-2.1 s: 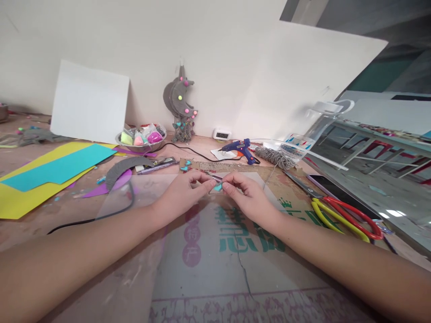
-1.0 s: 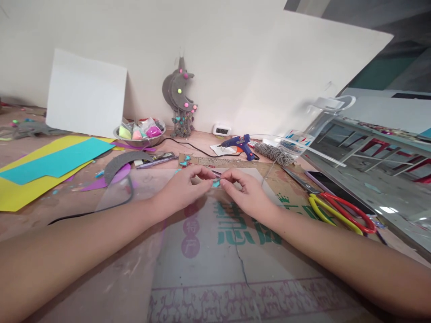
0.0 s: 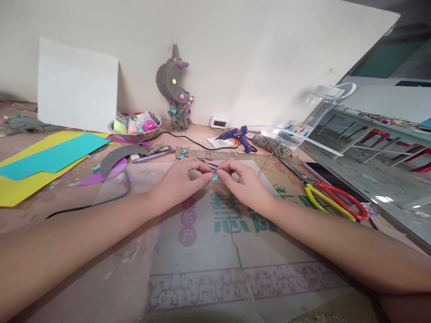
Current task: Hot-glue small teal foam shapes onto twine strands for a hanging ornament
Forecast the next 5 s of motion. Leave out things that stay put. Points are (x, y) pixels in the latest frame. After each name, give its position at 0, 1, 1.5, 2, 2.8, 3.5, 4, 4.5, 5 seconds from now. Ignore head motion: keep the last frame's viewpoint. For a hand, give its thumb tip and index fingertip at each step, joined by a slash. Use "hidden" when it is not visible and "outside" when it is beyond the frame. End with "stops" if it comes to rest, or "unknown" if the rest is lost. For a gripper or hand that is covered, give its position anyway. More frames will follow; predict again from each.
teal foam shape on twine strand: (215, 177) (213, 178) (218, 171) (217, 172) (219, 167) (212, 169) stops
small metal thread snips: hidden hidden hidden hidden (208, 160) (208, 160) (216, 162) (218, 164) (220, 166)
left hand: (213, 173)/(215, 177) (196, 154)/(204, 161) (200, 157)/(201, 165) (196, 159)/(194, 171) (212, 176)/(213, 172) (210, 170)/(207, 174) (211, 173)/(206, 177) stops
right hand: (219, 171)/(220, 176) (219, 171)/(220, 177) (223, 165)/(223, 172) (222, 166)/(222, 172) (224, 162)/(224, 169) (227, 157)/(219, 148) (229, 165)/(222, 164) unknown

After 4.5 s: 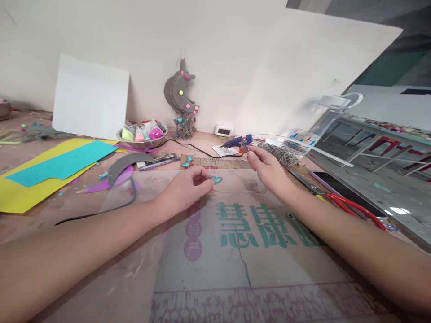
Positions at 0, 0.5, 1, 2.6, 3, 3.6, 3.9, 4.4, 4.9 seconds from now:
teal foam shape on twine strand: (217, 179) (217, 181) (217, 182) (214, 177) (213, 174) (215, 175) (219, 179) (223, 180) (231, 169)
small metal thread snips: (224, 174) (226, 176) (223, 178) (217, 167) stops
left hand: (216, 182)/(210, 185) (215, 184)/(209, 187) (216, 184)/(210, 187) (214, 180)/(210, 184) (214, 176)/(211, 182) (215, 178)/(212, 182) (219, 182)/(221, 186) (222, 188)/(224, 189) (218, 184)/(216, 194)

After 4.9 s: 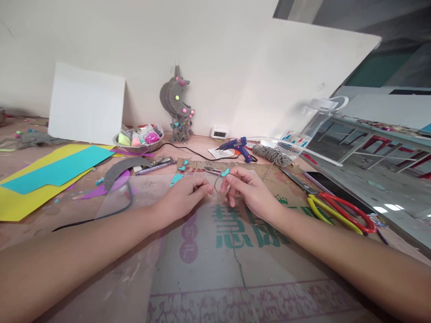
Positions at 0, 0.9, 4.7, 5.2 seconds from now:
teal foam shape on twine strand: (225, 172) (215, 192) (213, 186) (211, 188)
right hand: (227, 176)/(228, 184) (220, 190)/(219, 196) unknown

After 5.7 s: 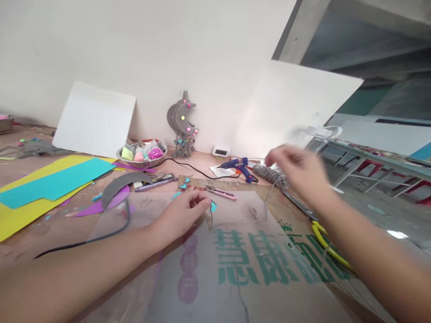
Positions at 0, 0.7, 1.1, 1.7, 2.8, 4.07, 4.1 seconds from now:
teal foam shape on twine strand: (213, 207) (213, 206) (211, 203) (209, 202) (209, 197) stops
blue hot glue gun: (238, 165) (242, 163) (257, 167) (255, 218) (248, 172) (251, 175) (251, 175)
left hand: (213, 200)/(210, 209) (212, 198)/(210, 206) (210, 195)/(207, 204) (208, 194)/(204, 203) (205, 192)/(204, 198) (209, 194)/(205, 201) (209, 194)/(205, 201)

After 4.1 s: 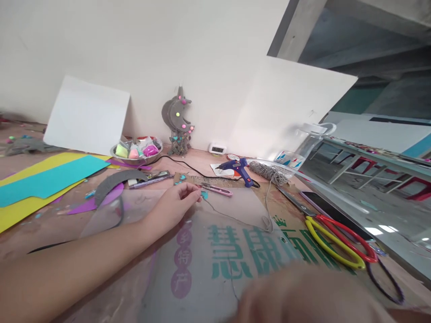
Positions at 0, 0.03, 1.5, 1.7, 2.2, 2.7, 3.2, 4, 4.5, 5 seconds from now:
blue hot glue gun: (236, 167) (236, 167) (235, 166) (243, 163) (261, 191) (248, 211) (245, 213) stops

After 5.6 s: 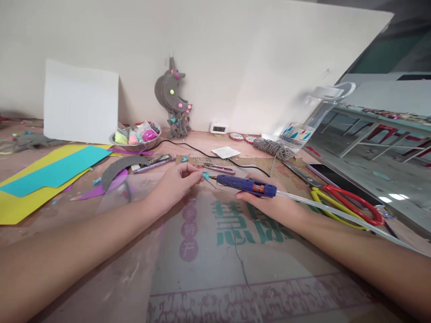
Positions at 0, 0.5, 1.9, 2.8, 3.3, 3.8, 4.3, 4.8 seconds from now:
blue hot glue gun: (247, 186) (247, 185) (248, 185) (247, 187) (247, 186) (248, 184) (259, 132) (233, 138)
right hand: (235, 192)/(238, 187) (236, 192)/(239, 188) (236, 192)/(245, 192) (235, 195)/(242, 192) (235, 193)/(245, 193) (235, 191)/(243, 189) (251, 137)/(249, 146) (229, 142)/(233, 147)

